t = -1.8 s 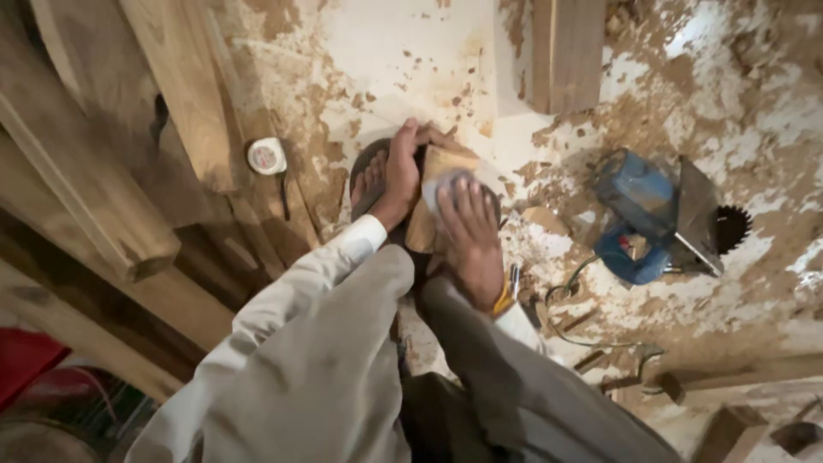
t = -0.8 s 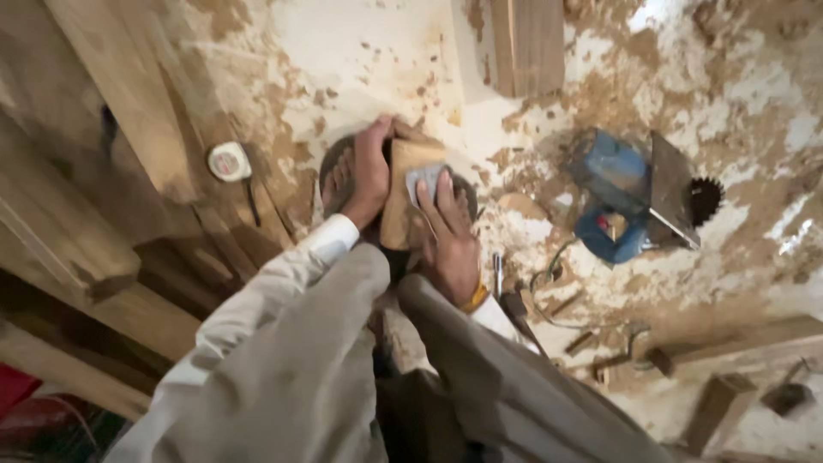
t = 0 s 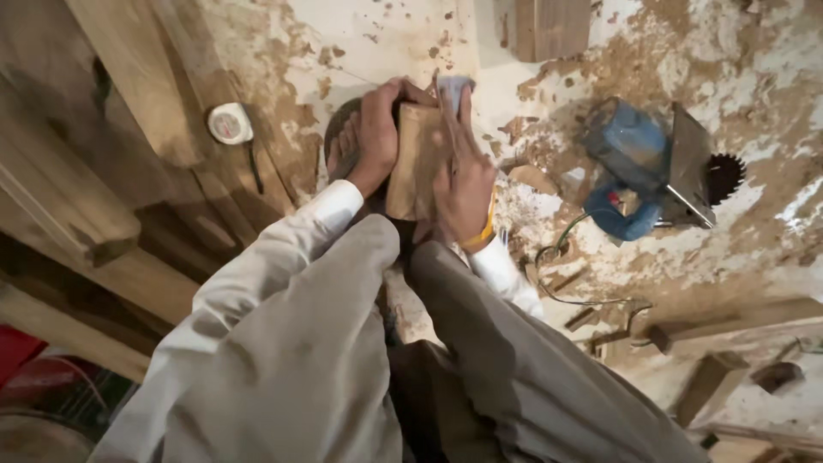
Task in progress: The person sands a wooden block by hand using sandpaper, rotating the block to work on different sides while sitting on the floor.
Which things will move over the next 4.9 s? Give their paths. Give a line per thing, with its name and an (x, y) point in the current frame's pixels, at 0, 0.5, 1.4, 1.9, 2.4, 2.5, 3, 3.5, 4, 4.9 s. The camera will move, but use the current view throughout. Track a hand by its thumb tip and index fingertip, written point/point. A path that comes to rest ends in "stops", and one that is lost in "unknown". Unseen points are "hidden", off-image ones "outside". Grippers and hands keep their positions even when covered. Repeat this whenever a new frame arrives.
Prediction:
small wooden block: (415, 162) (416, 167) (413, 174) (409, 177) (406, 172) (412, 165) (430, 181) (425, 174) (426, 160) (427, 151)
piece of sandpaper: (453, 100) (431, 159) (406, 134) (411, 120) (402, 98) (412, 112) (522, 211) (515, 220) (514, 219) (497, 178)
left hand: (404, 108)/(411, 109) (398, 90)/(412, 100) (374, 77)/(408, 74) (373, 80)/(407, 90) (374, 85)/(404, 89) (376, 77)/(404, 81) (433, 131)/(435, 127) (437, 130)/(437, 120) (444, 155)/(416, 89) (414, 191)/(438, 124)
right hand: (446, 164)/(448, 115) (427, 180)/(425, 140) (425, 165)/(393, 124) (418, 166)/(401, 124) (401, 134)/(394, 98) (426, 156)/(409, 111) (548, 227)/(540, 209) (518, 234)/(528, 212) (530, 232)/(533, 192) (489, 180)/(502, 142)

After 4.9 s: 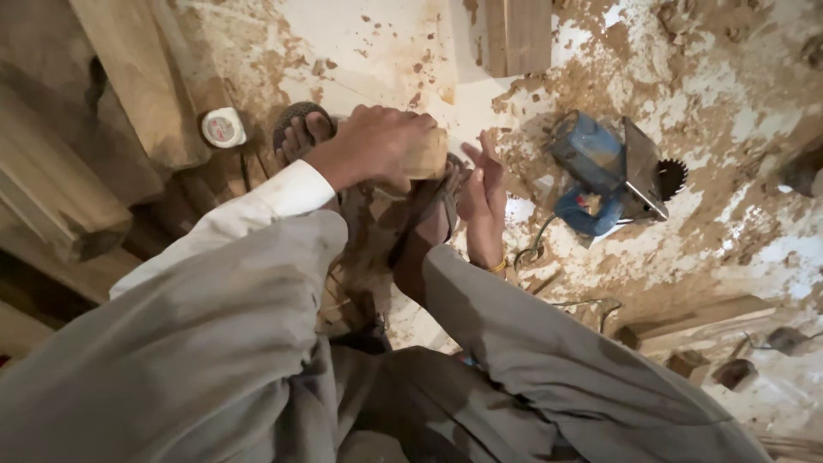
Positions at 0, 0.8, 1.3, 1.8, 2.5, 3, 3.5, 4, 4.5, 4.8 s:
small wooden block: (414, 150) (396, 150) (398, 152) (394, 154) (399, 151) (408, 144) (405, 145) (403, 144) (400, 142) (395, 144)
piece of sandpaper: (481, 174) (460, 135) (464, 131) (458, 129) (461, 108) (496, 192) (421, 162) (438, 122) (427, 139) (424, 133)
left hand: (403, 189)/(425, 125) (409, 176)/(409, 132) (409, 177)/(407, 137) (410, 175)/(408, 137) (409, 184)/(405, 148) (428, 182)/(406, 138) (402, 164)/(398, 121) (397, 165)/(395, 125) stops
right hand: (474, 175)/(484, 142) (442, 116)/(469, 111) (445, 121)/(475, 110) (441, 104)/(465, 98) (443, 98)/(466, 100) (484, 215)/(470, 200) (439, 194)/(430, 153) (452, 162)/(444, 113) (441, 169)/(436, 128) (437, 171)/(430, 126)

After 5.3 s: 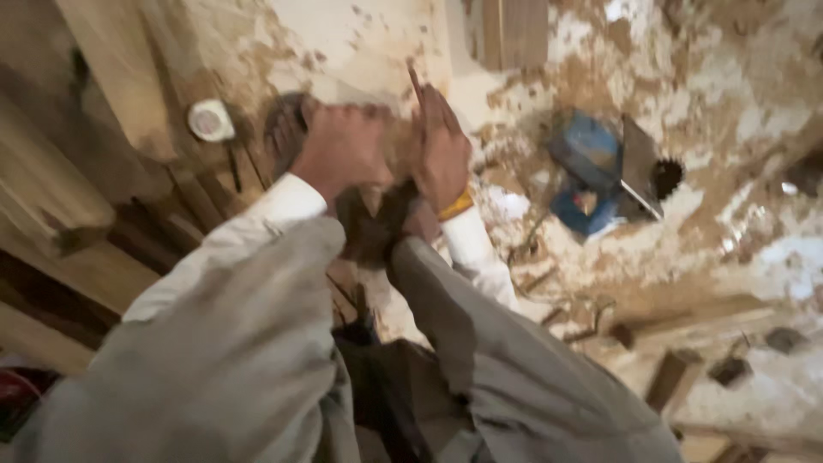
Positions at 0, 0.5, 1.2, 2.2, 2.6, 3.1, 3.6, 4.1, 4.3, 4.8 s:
small wooden block: (386, 143) (373, 135) (379, 145) (372, 157) (368, 156) (376, 144) (375, 145) (376, 139) stops
piece of sandpaper: (417, 90) (408, 121) (416, 102) (405, 130) (412, 142) (402, 107) (415, 128) (405, 113) (419, 178) (409, 146)
left hand: (378, 168)/(372, 137) (383, 155)/(374, 109) (389, 173)/(377, 133) (389, 180)/(375, 143) (389, 171)/(375, 126) (393, 171)/(367, 133) (393, 164)/(371, 121) (387, 171)/(370, 127) (395, 173)/(370, 127) (374, 155)/(371, 119)
right hand: (422, 126)/(427, 90) (417, 150)/(409, 105) (424, 128)/(422, 96) (411, 159)/(415, 113) (416, 163)/(416, 120) (418, 145)/(419, 105) (424, 147)/(424, 110) (422, 141)/(416, 105) (428, 204)/(430, 171) (415, 162)/(411, 126)

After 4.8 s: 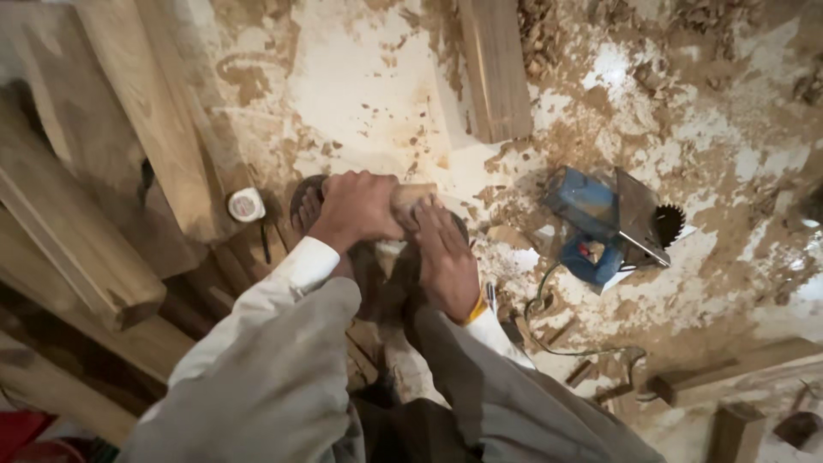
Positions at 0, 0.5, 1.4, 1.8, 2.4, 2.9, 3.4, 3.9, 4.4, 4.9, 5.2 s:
piece of sandpaper: (419, 213) (401, 180) (403, 182) (404, 183) (409, 196) (409, 199) (411, 194) (438, 247) (477, 277) (473, 263) (420, 217)
left hand: (391, 222)/(387, 192) (415, 229)/(382, 208) (405, 217)/(386, 192) (411, 219)/(396, 202) (406, 222)/(388, 194) (393, 221)/(388, 189) (407, 235)/(385, 201) (408, 239)/(406, 188) (405, 256)/(425, 217) (420, 246)/(426, 190) (388, 239)/(384, 192)
right hand: (426, 227)/(420, 197) (414, 202)/(413, 182) (414, 195)/(409, 179) (415, 201)/(408, 183) (415, 205)/(409, 181) (420, 213)/(414, 184) (416, 208)/(411, 181) (448, 264)/(447, 243) (488, 289)/(481, 273) (467, 267)/(466, 255) (420, 245)/(420, 212)

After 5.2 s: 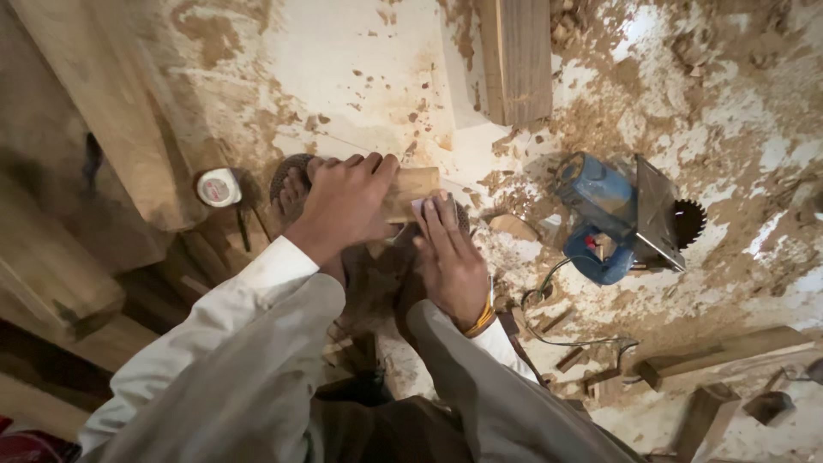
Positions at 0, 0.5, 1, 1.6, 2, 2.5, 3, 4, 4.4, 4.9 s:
piece of sandpaper: (426, 208) (423, 190) (415, 167) (418, 166) (421, 175) (422, 167) (423, 171) (427, 150) (420, 157) (411, 160)
left hand: (386, 227)/(384, 173) (394, 219)/(388, 170) (389, 221)/(380, 185) (385, 218)/(385, 185) (388, 216)/(385, 178) (390, 217)/(383, 175) (394, 226)/(385, 178) (391, 221)/(388, 171) (392, 231)/(386, 185) (383, 210)/(387, 173)
right hand: (423, 238)/(426, 203) (440, 215)/(426, 178) (423, 193)/(420, 155) (422, 177)/(421, 158) (425, 191)/(429, 163) (425, 181)/(424, 147) (422, 177)/(422, 141) (428, 166)/(430, 137) (422, 172)/(418, 158) (408, 179)/(408, 163)

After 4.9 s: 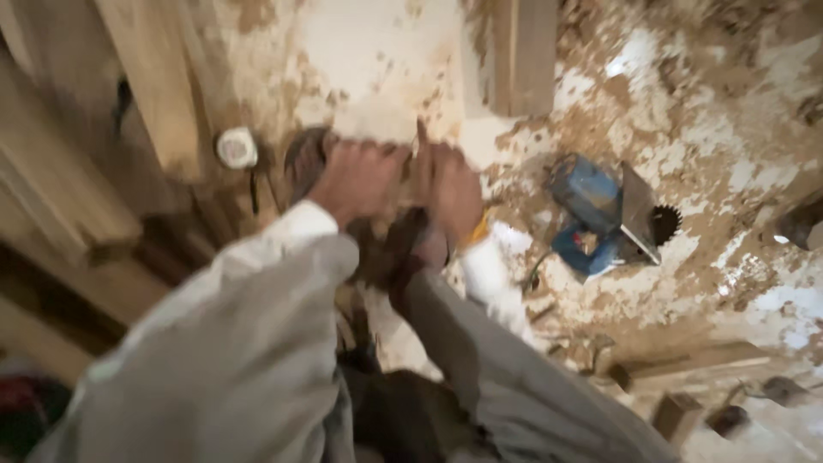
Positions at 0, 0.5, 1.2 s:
small wooden block: (399, 176) (399, 196) (401, 186)
piece of sandpaper: (423, 141) (429, 157) (494, 247)
left hand: (394, 185)/(401, 152) (398, 197)/(407, 169) (392, 205)/(446, 171)
right hand: (419, 159)/(421, 144) (429, 176)/(429, 142) (511, 256)/(502, 235)

